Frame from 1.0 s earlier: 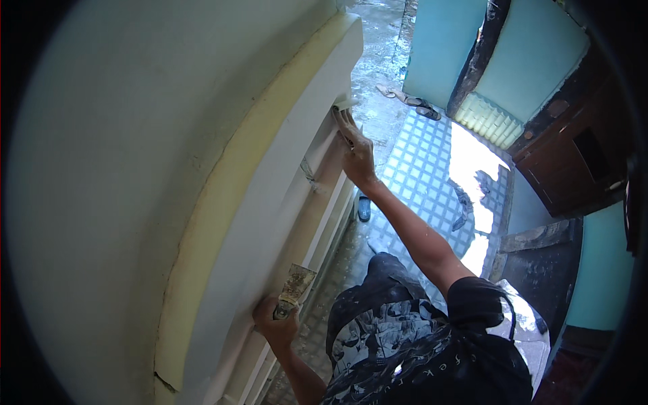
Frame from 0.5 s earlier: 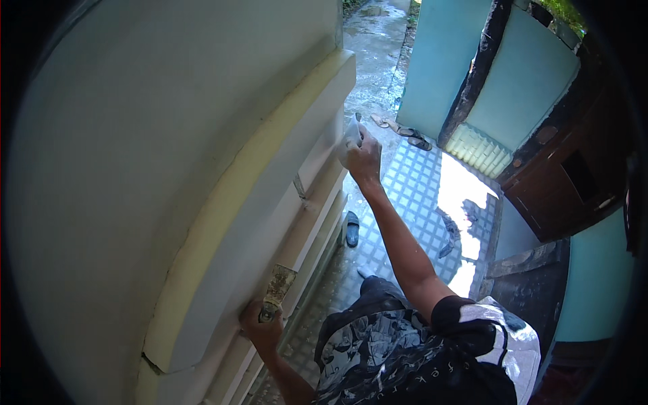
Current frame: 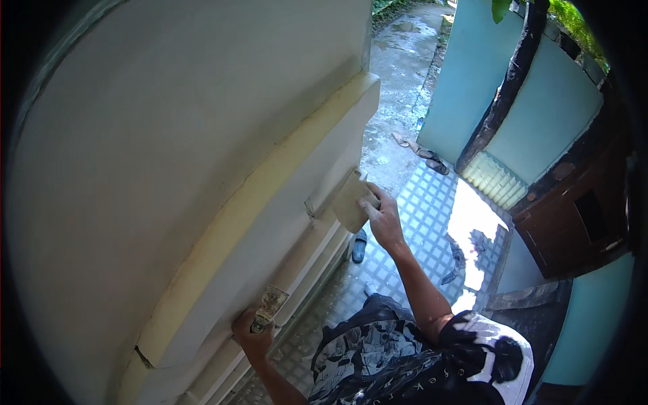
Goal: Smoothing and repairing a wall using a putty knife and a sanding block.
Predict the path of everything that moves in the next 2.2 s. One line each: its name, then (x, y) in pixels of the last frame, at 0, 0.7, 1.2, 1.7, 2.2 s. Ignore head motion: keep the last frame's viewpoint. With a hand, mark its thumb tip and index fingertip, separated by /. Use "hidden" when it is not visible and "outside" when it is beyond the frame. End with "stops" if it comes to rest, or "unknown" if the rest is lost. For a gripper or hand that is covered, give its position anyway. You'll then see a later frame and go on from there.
metal putty knife: (268, 307) (256, 318) (251, 329) (255, 326) (254, 324)
flat off-white plastic scraper: (353, 201) (370, 145) (375, 143) (376, 154) (379, 168)
left hand: (268, 321)/(255, 313) (263, 324)/(250, 318) (257, 331)/(243, 325) stops
right hand: (357, 204)/(355, 187) (362, 163)/(363, 140) (372, 163)/(372, 143) (370, 167)/(371, 155) (371, 165)/(376, 157)

